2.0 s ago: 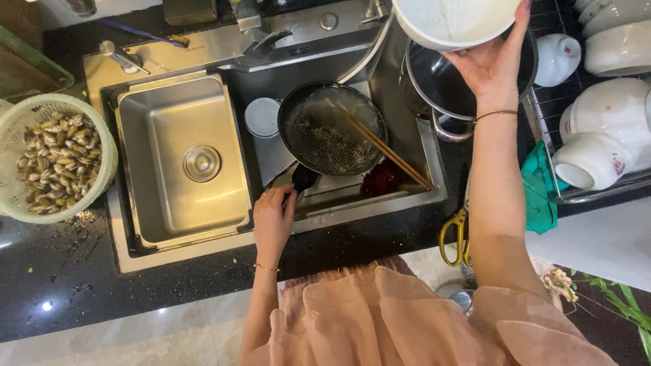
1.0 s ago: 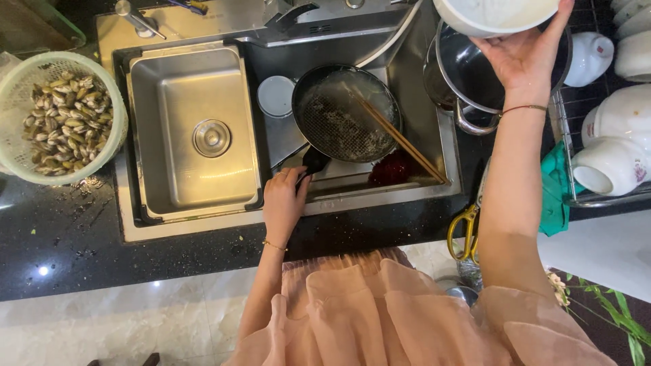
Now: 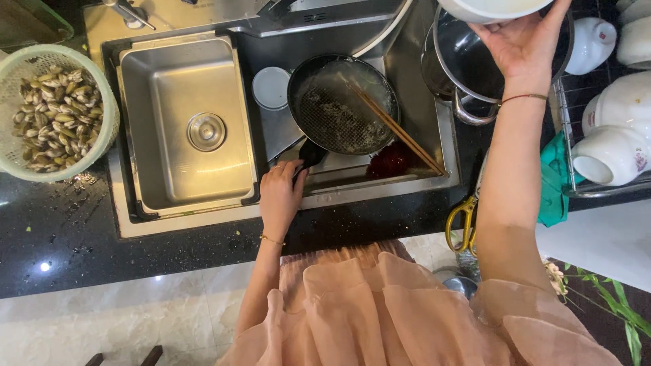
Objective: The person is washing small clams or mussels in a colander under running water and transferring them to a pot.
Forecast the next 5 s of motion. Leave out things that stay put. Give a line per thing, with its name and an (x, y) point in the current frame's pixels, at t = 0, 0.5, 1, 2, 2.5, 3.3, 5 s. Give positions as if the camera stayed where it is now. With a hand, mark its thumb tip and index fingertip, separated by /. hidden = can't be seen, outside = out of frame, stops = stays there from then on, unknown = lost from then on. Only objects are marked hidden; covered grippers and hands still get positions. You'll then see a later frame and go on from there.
large white bowl: (495, 7) (494, 6) (487, 8) (494, 7) (497, 5) outside outside
left hand: (304, 171)/(299, 164) (305, 171)/(300, 164) (303, 173)/(298, 167) (305, 175)/(300, 167) (307, 174)/(301, 168) (314, 241)/(304, 241) unknown
right hand: outside outside outside (572, 2)/outside (577, 4)/outside outside outside

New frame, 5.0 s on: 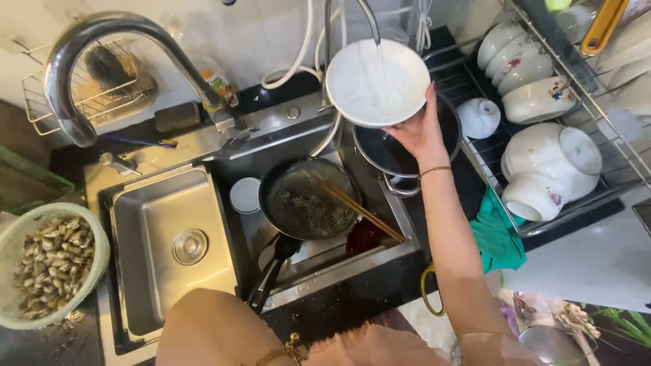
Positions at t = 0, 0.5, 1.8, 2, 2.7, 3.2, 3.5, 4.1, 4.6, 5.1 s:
large white bowl: (377, 83) (379, 79) (384, 73) (386, 73) (384, 74) (380, 76) (380, 76) (382, 72) stops
right hand: (436, 86)/(402, 81) (438, 82)/(403, 80) (444, 78)/(408, 77) (445, 78)/(408, 76) (443, 79)/(407, 77) (440, 81)/(405, 79) (439, 80)/(406, 78) (442, 78)/(408, 76) stops

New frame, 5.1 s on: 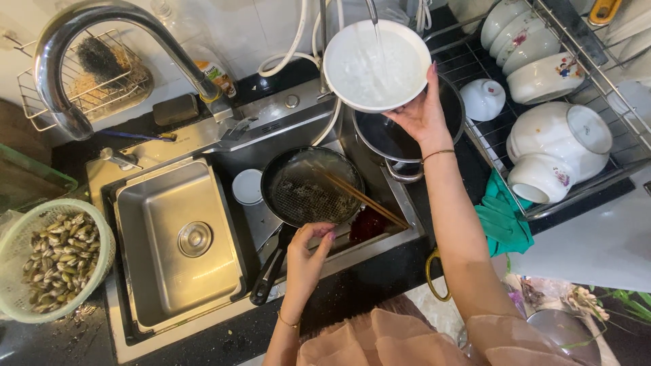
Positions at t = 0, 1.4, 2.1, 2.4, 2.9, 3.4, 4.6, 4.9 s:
large white bowl: (376, 65) (374, 68) (373, 68) (372, 66) (372, 64) (376, 66) (415, 89) (429, 92)
left hand: (333, 235)/(331, 227) (312, 110)/(309, 107) (312, 95)/(316, 95) (308, 92)/(318, 97) (317, 81)/(327, 81) (331, 79)/(334, 78) (300, 131)/(305, 127) (300, 134)/(307, 132)
right hand: (439, 68)/(405, 67) (435, 70)/(399, 69) (434, 71)/(400, 70) (434, 68)/(399, 70) (433, 68)/(400, 67) (433, 71)/(403, 67) (465, 100)/(440, 84) (480, 104)/(456, 85)

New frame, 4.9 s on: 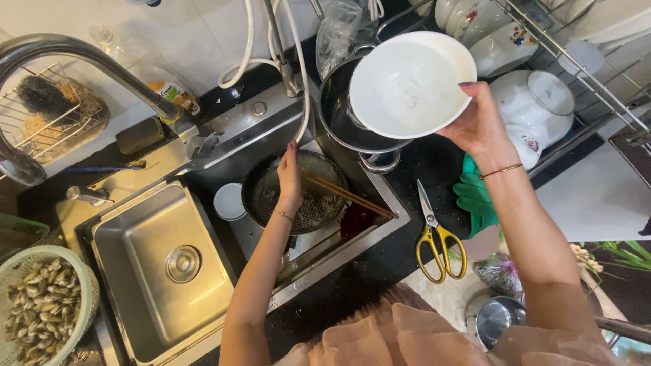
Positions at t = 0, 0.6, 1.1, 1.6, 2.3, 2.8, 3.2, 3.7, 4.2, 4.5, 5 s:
large white bowl: (412, 84) (434, 81) (433, 71) (427, 65) (474, 98) (483, 154) (489, 164) (460, 159) (428, 149) (412, 179) (401, 194)
two-handled steel pot: (368, 106) (368, 106) (368, 106) (368, 106) (368, 106) (382, 114) (385, 125) (333, 171) (268, 261) outside outside
left hand: (290, 147)/(296, 143) (293, 155)/(300, 149) (293, 161)/(300, 155) (290, 162)/(297, 157) (352, 138)/(347, 143) (364, 154)/(378, 159) (361, 163)/(374, 167) (321, 221)/(335, 220) (260, 314)/(275, 312) outside outside
right hand: (464, 87)/(438, 73) (487, 82)/(466, 72) (476, 72)/(468, 60) (474, 62)/(459, 55) (520, 118)/(494, 101) (524, 187)/(506, 166) (530, 196)/(511, 178) (495, 188)/(477, 174) (453, 183)/(440, 161) (435, 215)/(423, 188) (424, 227)/(414, 204)

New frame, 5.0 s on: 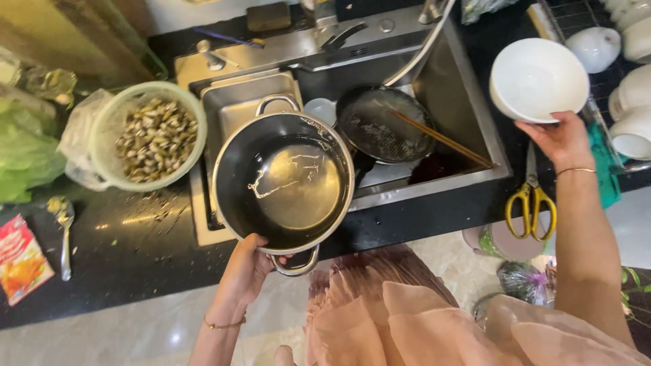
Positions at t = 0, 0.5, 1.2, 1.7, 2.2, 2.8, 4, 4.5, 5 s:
two-handled steel pot: (284, 183) (244, 222) (150, 253) (59, 252) outside outside outside outside outside
left hand: (265, 237)/(279, 238) (228, 276)/(243, 276) (144, 316)/(159, 307) (64, 309)/(81, 294) (13, 296)/(40, 285) outside outside outside outside
right hand: (554, 113)/(542, 98) (534, 102)/(537, 90) (225, 211)/(215, 205) (113, 216)/(125, 194) (14, 211)/(50, 183) outside outside outside outside

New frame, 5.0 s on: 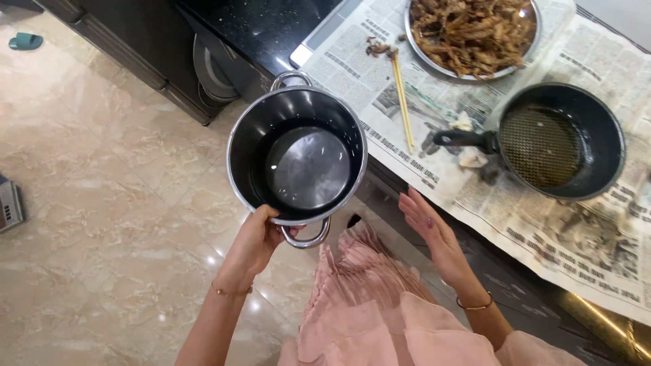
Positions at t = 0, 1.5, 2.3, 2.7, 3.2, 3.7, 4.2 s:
two-handled steel pot: (297, 155) (248, 11) outside outside outside outside hidden
pair of light bamboo chopsticks: (403, 102) (383, 84) (379, 92) (379, 91) (386, 107) (504, 264) (593, 342)
left hand: (276, 211)/(292, 212) (232, 54)/(245, 57) (214, 31)/(232, 40) (215, 76)/(237, 86) (296, 116)/(298, 116) (413, 206)/(419, 202) (523, 340)/(540, 334)
right hand: (430, 220)/(412, 191) (395, 130)/(401, 123) (391, 141)/(400, 131) (385, 142)/(393, 139) (380, 166)/(385, 165) (463, 290)/(469, 286) (501, 338)/(505, 332)

